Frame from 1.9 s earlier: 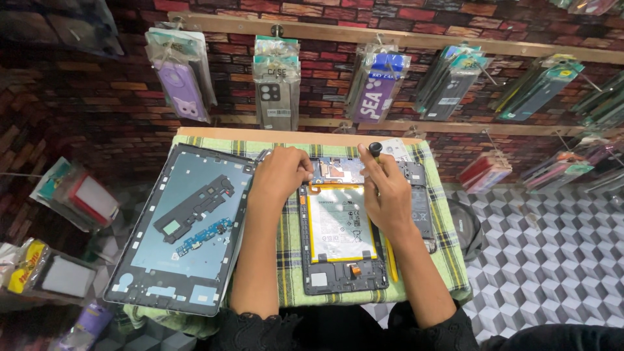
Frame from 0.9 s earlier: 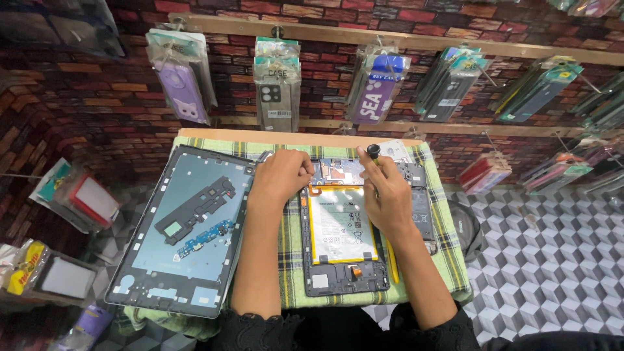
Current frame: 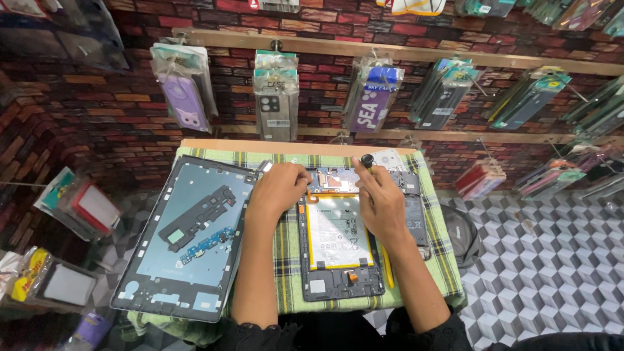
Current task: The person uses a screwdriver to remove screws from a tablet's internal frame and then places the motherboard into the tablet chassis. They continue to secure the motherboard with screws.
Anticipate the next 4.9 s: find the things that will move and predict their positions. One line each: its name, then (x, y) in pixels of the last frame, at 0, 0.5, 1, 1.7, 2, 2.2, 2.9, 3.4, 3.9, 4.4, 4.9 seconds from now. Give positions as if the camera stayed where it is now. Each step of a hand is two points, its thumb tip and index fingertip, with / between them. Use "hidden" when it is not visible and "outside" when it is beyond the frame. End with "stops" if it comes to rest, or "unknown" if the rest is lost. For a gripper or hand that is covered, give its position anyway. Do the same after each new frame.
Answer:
green and black screwdriver: (371, 170) (368, 170) (354, 178) (342, 187) (358, 180) (361, 180) (330, 178) (328, 179) (326, 181) (330, 181) (326, 185)
left hand: (302, 181)/(306, 181) (307, 188)/(307, 181) (307, 189)/(308, 182) (308, 188)/(308, 183) (308, 186)/(308, 181) (309, 183)/(309, 181) (306, 179)/(308, 170) (304, 178)/(304, 165) stops
right hand: (364, 185)/(354, 158) (363, 186)/(350, 160) (356, 195)/(334, 190) (340, 202)/(335, 196) (361, 193)/(338, 180) (362, 193)/(340, 177) (330, 192)/(316, 185) (329, 195)/(313, 186) stops

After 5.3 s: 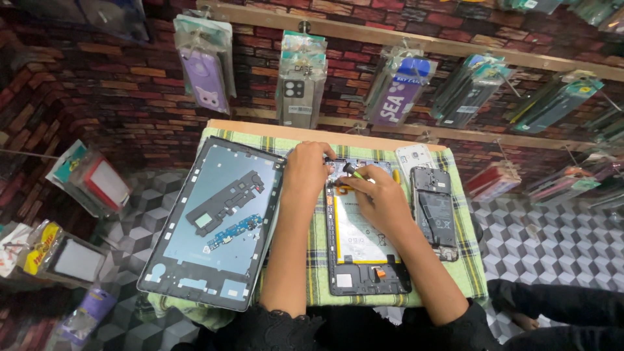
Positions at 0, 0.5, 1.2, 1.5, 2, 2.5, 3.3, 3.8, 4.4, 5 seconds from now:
green and black screwdriver: (359, 175) (355, 179) (352, 181) (351, 182) (351, 182) (345, 183) (352, 181) (354, 182) (396, 169) (393, 169)
left hand: (331, 169)/(332, 155) (331, 169)/(332, 155) (331, 170)/(332, 156) (331, 169)/(332, 155) (331, 170)/(332, 156) (329, 170)/(332, 157) (330, 170)/(332, 156) (333, 169)/(332, 155) (333, 184)/(330, 157) (335, 175)/(329, 158)
right hand: (357, 188)/(342, 177) (356, 191)/(339, 181) (357, 192)/(336, 183) (360, 195)/(338, 185) (360, 196)/(337, 185) (351, 198)/(337, 189) (353, 193)/(337, 184) (354, 193)/(338, 185) (380, 172)/(372, 156) (380, 172)/(370, 155)

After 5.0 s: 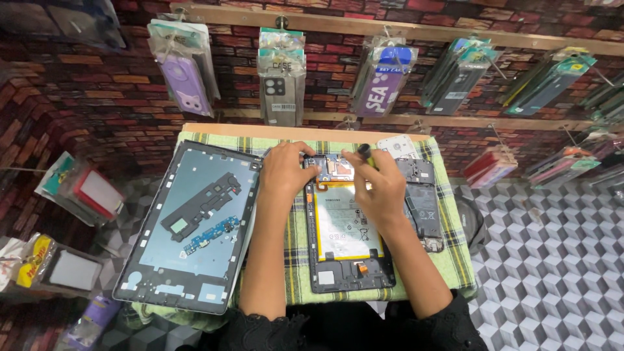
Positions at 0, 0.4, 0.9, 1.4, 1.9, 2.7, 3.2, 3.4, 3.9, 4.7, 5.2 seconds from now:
green and black screwdriver: (371, 162) (361, 163) (355, 165) (344, 171) (346, 170) (350, 167) (404, 158) (388, 156) (341, 170) (340, 170) (349, 165)
right hand: (359, 166)/(345, 150) (353, 171)/(335, 156) (347, 177)/(333, 162) (342, 186)/(325, 177) (342, 184)/(327, 175) (347, 179)/(331, 170) (385, 160)/(374, 148) (371, 163)/(360, 154) (339, 184)/(323, 173) (339, 185)/(324, 173) (345, 178)/(330, 166)

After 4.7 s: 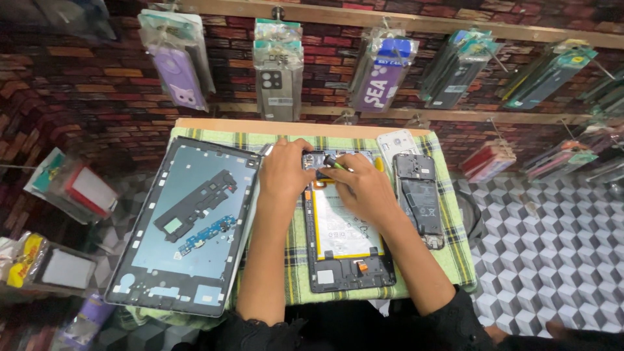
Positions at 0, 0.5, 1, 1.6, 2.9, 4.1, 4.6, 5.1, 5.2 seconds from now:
green and black screwdriver: (339, 167) (348, 162) (357, 156) (358, 158) (398, 142) stops
narrow blue circuit board: (206, 235) (206, 235) (206, 235) (206, 235) (214, 230) (356, 258) (365, 268) (362, 301) (371, 300)
left hand: (313, 175)/(309, 149) (312, 178)/(306, 149) (311, 173)/(305, 150) (311, 178)/(305, 150) (210, 217)/(189, 184) (353, 261)/(353, 249) (359, 270)/(365, 257) (359, 284)/(363, 274) (354, 287)/(358, 275)
right hand: (339, 182)/(323, 170) (344, 175)/(329, 162) (350, 167)/(336, 154) (350, 169)/(335, 155) (381, 147)/(432, 120) (383, 144)/(438, 115) stops

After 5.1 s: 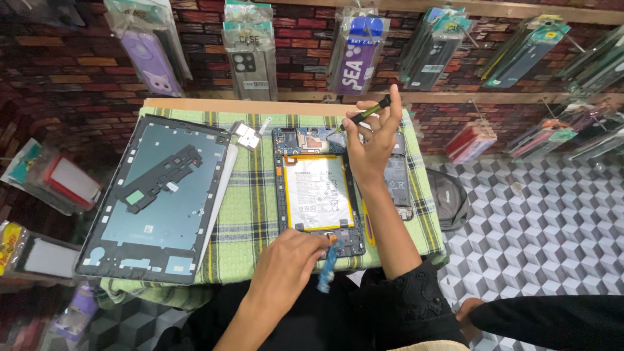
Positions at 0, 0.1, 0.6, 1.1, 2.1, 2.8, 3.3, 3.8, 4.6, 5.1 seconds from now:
narrow blue circuit board: (328, 267) (337, 267) (328, 288) (337, 318) hidden (338, 246) (329, 244) (331, 252) (333, 248) (337, 237)
left hand: (324, 252)/(328, 242) (320, 255)/(324, 244) (328, 304)/(320, 288) (319, 320)/(326, 301) (312, 260)/(318, 249) (331, 260)/(334, 219) (326, 249)/(325, 233) (338, 253)/(340, 229) (330, 251)/(329, 242) (335, 245)/(338, 226)

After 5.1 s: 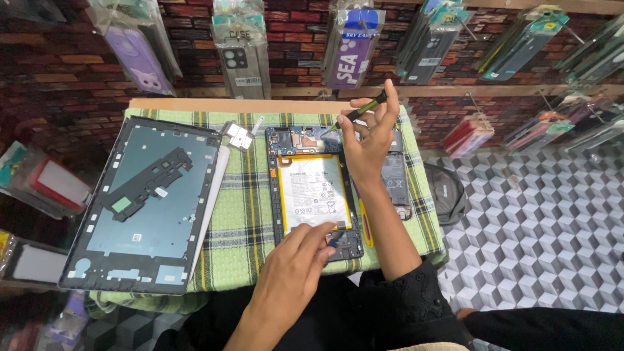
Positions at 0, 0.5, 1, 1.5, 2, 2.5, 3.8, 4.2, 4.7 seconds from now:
narrow blue circuit board: (334, 240) (333, 249) stops
left hand: (333, 250)/(335, 230) (315, 263)/(320, 253) (303, 274)/(315, 259) (310, 275)/(312, 258) (315, 271)/(317, 255) (321, 267)/(328, 247) (317, 269)/(315, 253) (318, 268)/(315, 259) (316, 268)/(310, 252)

